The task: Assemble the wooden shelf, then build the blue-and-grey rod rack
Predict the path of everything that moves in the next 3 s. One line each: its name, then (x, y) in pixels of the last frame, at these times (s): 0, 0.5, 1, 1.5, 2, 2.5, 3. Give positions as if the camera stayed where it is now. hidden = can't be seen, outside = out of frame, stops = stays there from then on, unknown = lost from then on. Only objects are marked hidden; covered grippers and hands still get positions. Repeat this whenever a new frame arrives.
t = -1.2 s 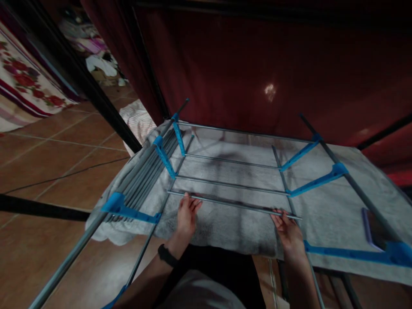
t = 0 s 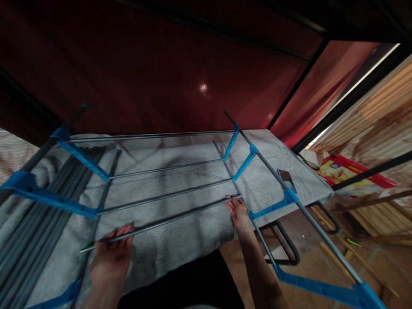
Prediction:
grey metal rod: (174, 218) (175, 219) (177, 217) (184, 218) (183, 218) (183, 217) (176, 217)

